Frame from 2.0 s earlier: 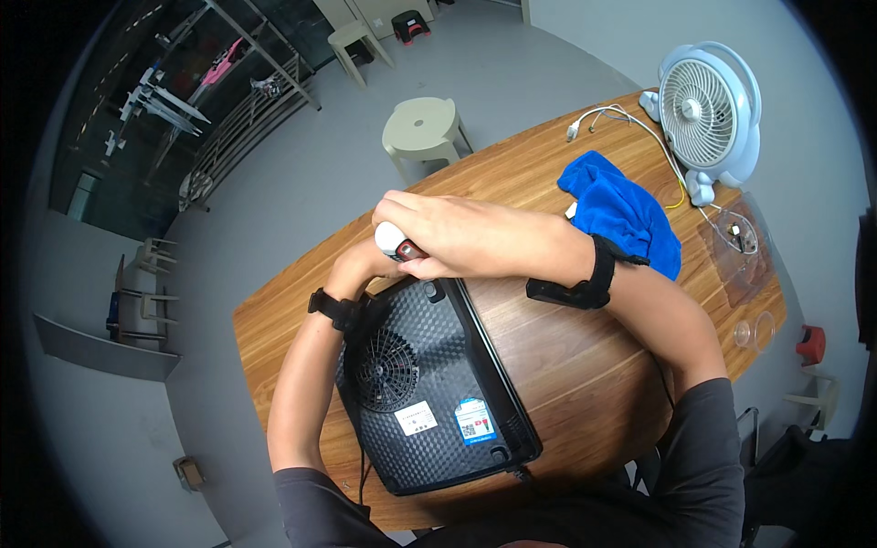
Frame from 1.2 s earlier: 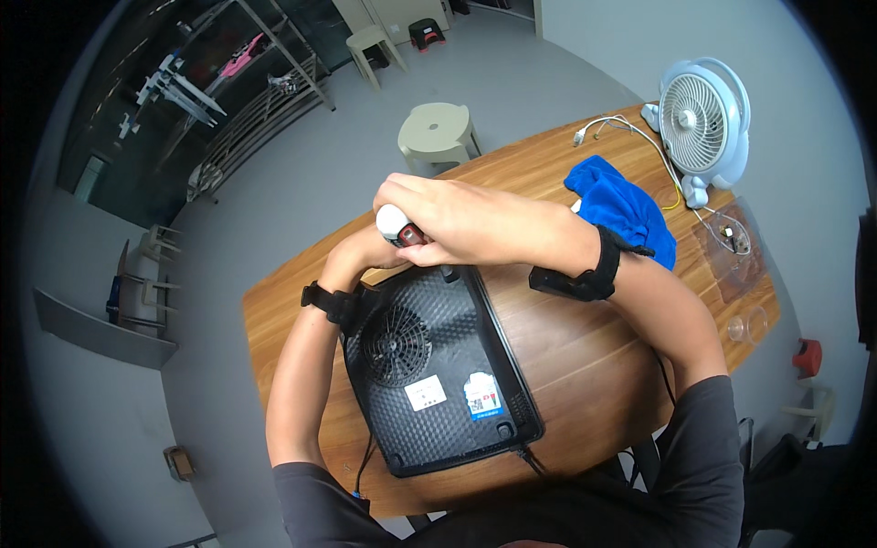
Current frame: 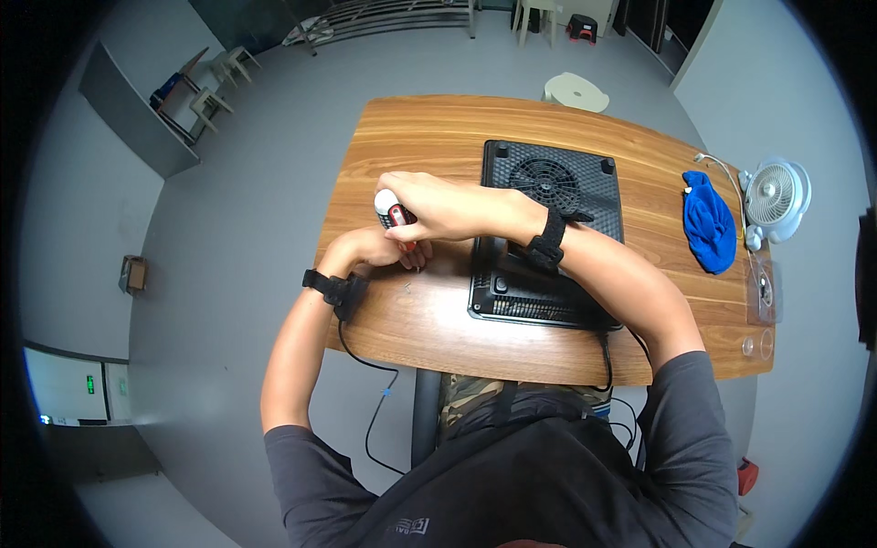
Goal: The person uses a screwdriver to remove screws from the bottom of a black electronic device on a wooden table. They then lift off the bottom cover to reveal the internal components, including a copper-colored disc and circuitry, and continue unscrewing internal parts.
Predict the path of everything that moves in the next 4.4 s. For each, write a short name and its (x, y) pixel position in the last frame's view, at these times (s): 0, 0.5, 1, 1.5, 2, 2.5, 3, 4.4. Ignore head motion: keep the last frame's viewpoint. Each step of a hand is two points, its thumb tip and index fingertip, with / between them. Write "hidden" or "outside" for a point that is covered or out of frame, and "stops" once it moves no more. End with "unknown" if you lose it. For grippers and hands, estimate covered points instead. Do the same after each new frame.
red and white screwdriver with star-patterned handle: (396, 216) (401, 222) (409, 213) (441, 179) (527, 98) (513, 84) (500, 89) (507, 98)
left hand: (412, 251)/(426, 260) (416, 263)/(425, 265) (420, 278)/(421, 266) (417, 268)/(413, 262) (457, 192)/(455, 190) (480, 145)/(478, 144) (486, 136)/(489, 134) (481, 143)/(494, 141)
right hand: (386, 236)/(390, 204) (393, 239)/(395, 208) (402, 233)/(402, 197) (427, 202)/(433, 165) (511, 102)/(529, 85) (500, 89)/(515, 73) (487, 97)/(499, 79) (493, 110)/(505, 84)

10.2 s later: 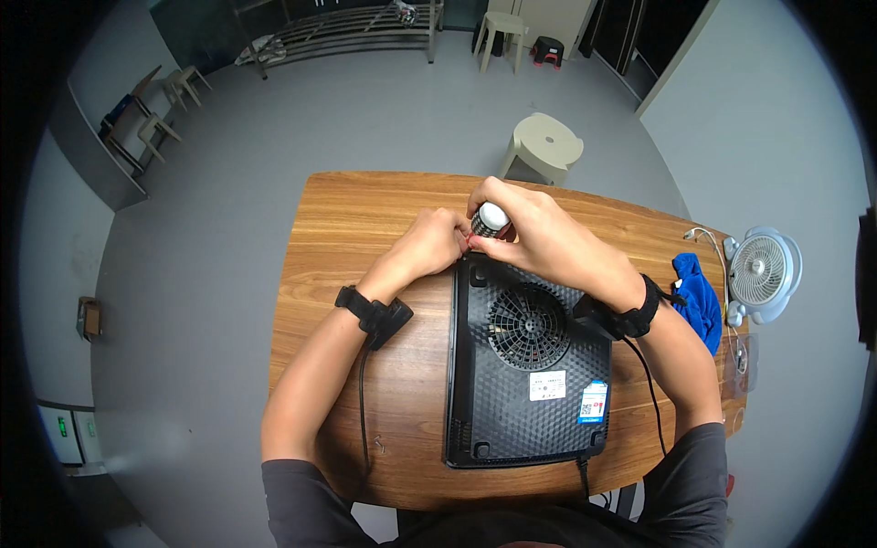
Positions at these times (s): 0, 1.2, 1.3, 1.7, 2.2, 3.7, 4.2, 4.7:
red and white screwdriver with star-patterned handle: (486, 223) (486, 226) (482, 228) (485, 231) (480, 233) (379, 310) stops
left hand: (467, 242)/(464, 240) (465, 242)/(465, 247) (462, 243)/(461, 247) (462, 243)/(461, 248) (465, 243)/(465, 249) (394, 322)/(377, 338) (395, 330)/(371, 340) (393, 330)/(363, 341)
right hand: (475, 241)/(480, 209) (476, 252)/(488, 216) (474, 252)/(485, 216) (475, 254)/(485, 218) (472, 257)/(478, 219) (565, 310)/(579, 268) (600, 286)/(613, 264) (580, 273)/(598, 260)

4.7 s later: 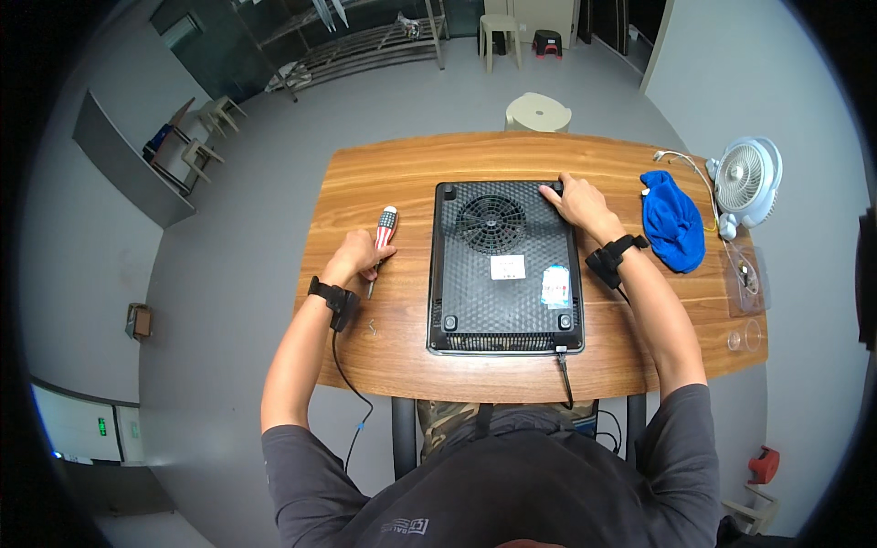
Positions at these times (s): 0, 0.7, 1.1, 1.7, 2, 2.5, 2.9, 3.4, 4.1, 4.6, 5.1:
left hand: (394, 249)/(372, 260) (455, 188)/(428, 185) (458, 192)/(437, 198) (454, 191)/(436, 200) (453, 190)/(436, 198) (456, 193)/(434, 195) (455, 193)/(438, 191) (450, 193)/(436, 184) (453, 196)/(437, 186) (450, 194)/(434, 182) (452, 202)/(432, 188)

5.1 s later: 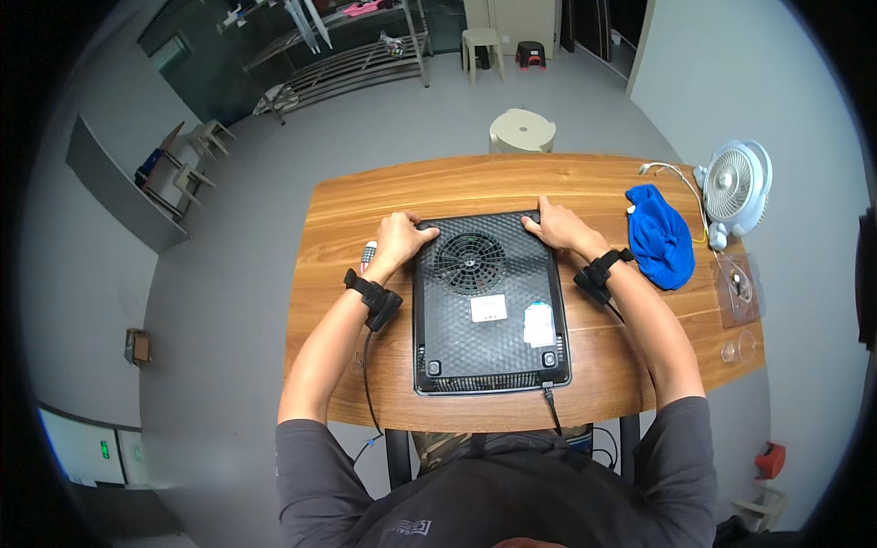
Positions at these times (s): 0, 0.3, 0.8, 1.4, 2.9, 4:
red and white screwdriver with star-patterned handle: (366, 259) (366, 259) (366, 259) (366, 259) (407, 205) (402, 176)
left hand: (436, 233)/(415, 219) (430, 246)/(418, 225) (442, 255)/(424, 233) (441, 256)/(426, 240) (423, 210)/(403, 197) (436, 254)/(432, 218)
right hand: (523, 219)/(543, 202) (521, 221)/(552, 212) (455, 228)/(463, 208) (455, 240)/(467, 229) (392, 197)/(412, 196) (407, 187)/(410, 164)

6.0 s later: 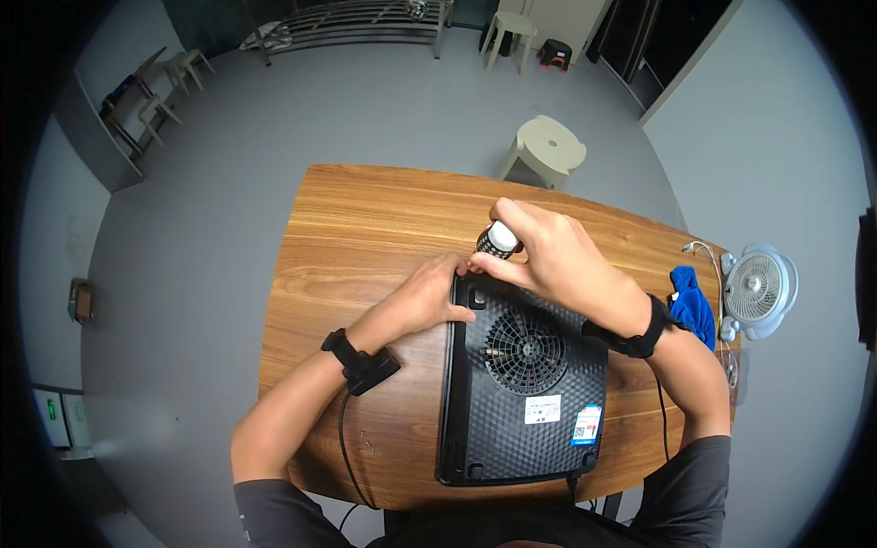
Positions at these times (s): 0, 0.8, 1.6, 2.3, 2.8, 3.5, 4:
red and white screwdriver with star-patterned handle: (493, 248) (485, 256) (485, 262) (486, 256) (482, 261) (490, 265) (491, 268)
right hand: (485, 262)/(505, 230) (490, 270)/(483, 243) (499, 276)/(484, 248) (489, 274)/(487, 241) (482, 276)/(478, 249) (497, 283)/(493, 259) (499, 286)/(495, 261)

